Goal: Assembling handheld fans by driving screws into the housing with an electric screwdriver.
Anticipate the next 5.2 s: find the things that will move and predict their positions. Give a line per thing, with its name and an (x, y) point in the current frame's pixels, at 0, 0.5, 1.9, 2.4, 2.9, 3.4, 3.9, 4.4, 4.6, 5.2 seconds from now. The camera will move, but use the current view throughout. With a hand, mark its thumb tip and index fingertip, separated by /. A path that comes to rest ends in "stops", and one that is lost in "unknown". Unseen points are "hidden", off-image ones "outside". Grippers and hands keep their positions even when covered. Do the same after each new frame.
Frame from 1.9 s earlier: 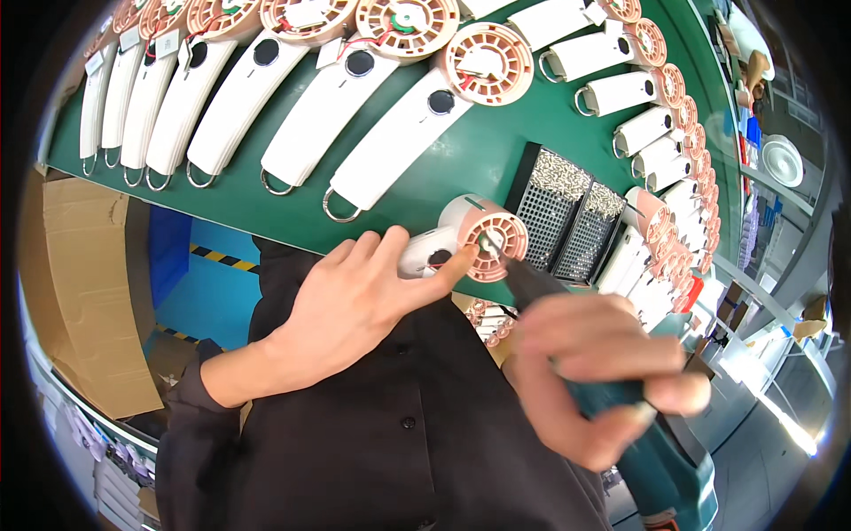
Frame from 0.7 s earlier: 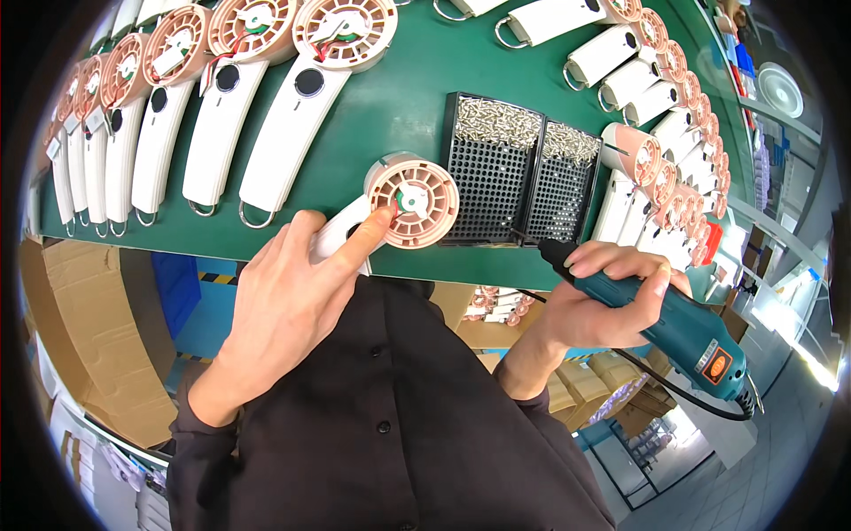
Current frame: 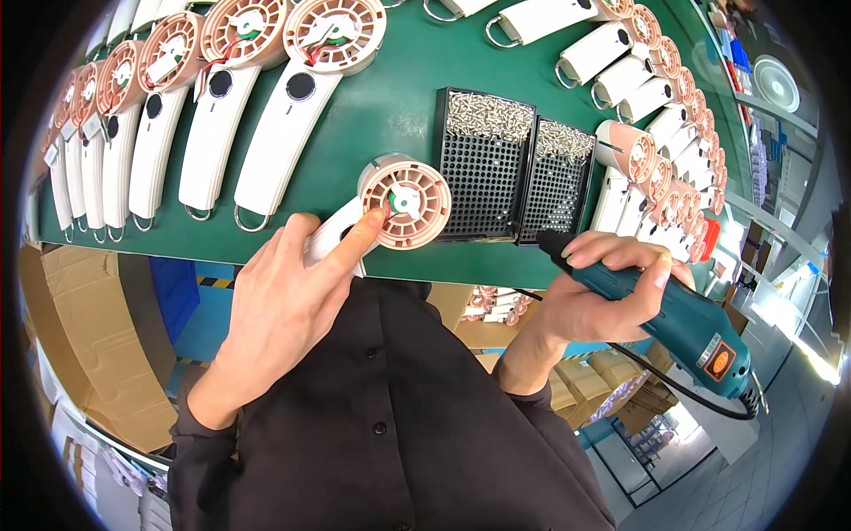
white handheld fan with pink head: (360, 220) (358, 220) (343, 230) (343, 230) (343, 230) (343, 230) (343, 230) (343, 230) (343, 230) (351, 226)
teal electric screwdriver: (649, 305) (651, 320) (609, 361) (603, 361) (617, 338) (652, 326) (653, 327) (653, 323) (655, 327) (641, 395)
left hand: (338, 272)/(377, 217) (338, 272)/(377, 212) (433, 320)/(444, 300) (431, 309)/(434, 293) (454, 297)/(456, 278) (440, 277)/(454, 256) (440, 279)/(458, 254) (439, 285)/(459, 257) (436, 321)/(463, 291) (326, 258)/(381, 215)
right hand: (665, 263)/(674, 249) (685, 300)/(695, 278) (611, 303)/(635, 289) (598, 311)/(631, 294) (624, 289)/(643, 274) (691, 317)/(690, 297) (667, 295)/(676, 291) (663, 285)/(669, 284) (674, 299)/(680, 292) outside/(734, 401)

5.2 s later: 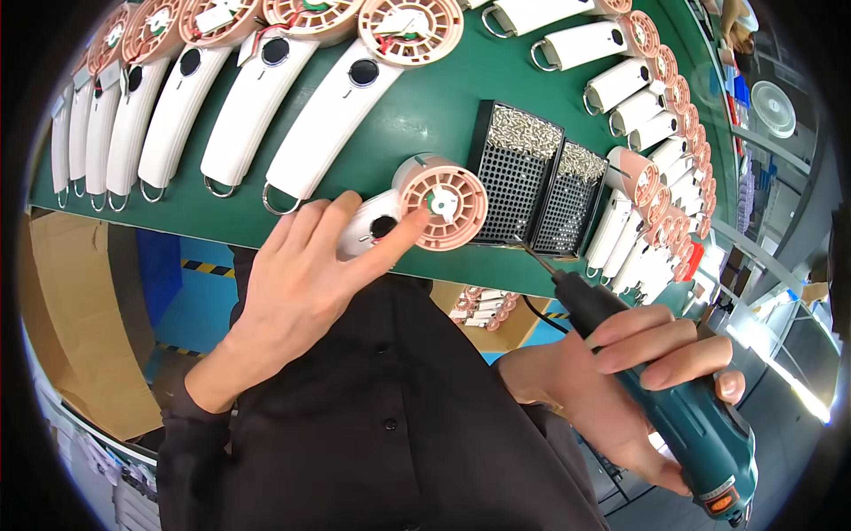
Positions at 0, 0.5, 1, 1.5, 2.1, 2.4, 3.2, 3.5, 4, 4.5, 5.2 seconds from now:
white handheld fan with pink head: (387, 220) (397, 224) (400, 226) (405, 228) (399, 232) (215, 122) hidden hidden hidden hidden hidden
teal electric screwdriver: (654, 385) (647, 358) (624, 343) (643, 321) (654, 380) (643, 336) (611, 363) (600, 324) (593, 317) (574, 297) (572, 242)
left hand: (350, 250)/(418, 213) (353, 260)/(420, 221) (359, 263)/(426, 224) (359, 279)/(384, 206) (383, 268)/(388, 202) (232, 172)/(162, 91) unknown
right hand: (669, 507)/(732, 383) (652, 515)/(742, 315) (627, 488)/(682, 269) (650, 317)/(656, 266) (684, 421)/(698, 369) (667, 324)/(662, 290) (631, 371)/(635, 324) (621, 350)/(611, 317) (605, 342)/(598, 307) (588, 308)/(577, 276) (568, 237)/(554, 218)

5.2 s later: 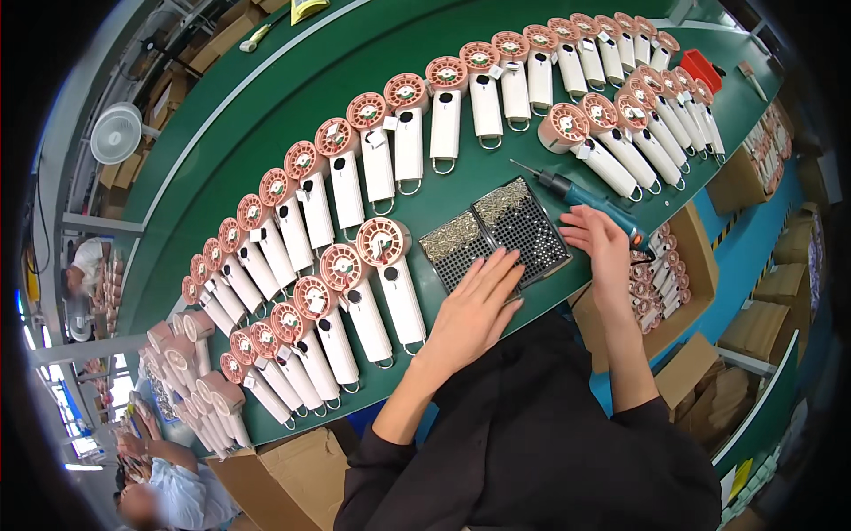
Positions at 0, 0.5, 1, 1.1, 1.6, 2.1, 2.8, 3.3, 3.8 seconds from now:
black perforated screw tray: (521, 231) (518, 231) (523, 229) (523, 226) (524, 226) (529, 222) (530, 213) (528, 207) (526, 203)
left hand: (514, 300)/(518, 263) (492, 281)/(464, 234) (509, 271)/(478, 227) (514, 283)/(484, 239) (522, 273)/(482, 229) (537, 304)/(502, 248) (526, 292)/(502, 253) unknown
right hand: (585, 209)/(571, 208) (547, 213)/(549, 198) (554, 205)/(552, 194) (555, 203)/(552, 192) (556, 204)/(554, 195) (557, 201)/(556, 193) stops

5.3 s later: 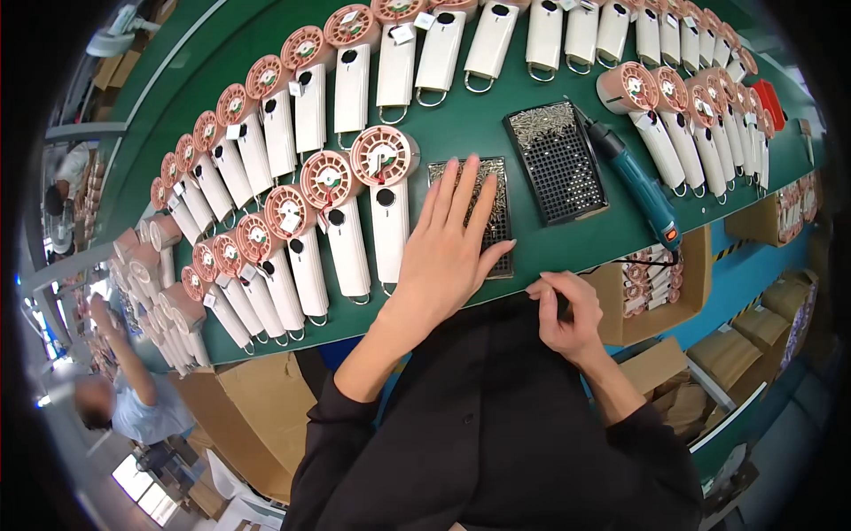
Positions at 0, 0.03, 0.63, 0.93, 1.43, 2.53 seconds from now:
black perforated screw tray: (471, 219) (470, 218) (471, 214) (472, 218) (475, 207) (450, 182)
left hand: (508, 252)/(492, 185) (507, 248)/(494, 183) (506, 269)/(499, 204) (493, 296)/(487, 236) (534, 291)/(520, 221) (486, 240)/(472, 186)
right hand: (545, 288)/(548, 275) (543, 284)/(546, 271) (555, 289)/(556, 286) (560, 277)/(564, 278) (572, 294)/(566, 286) (533, 269)/(534, 269)

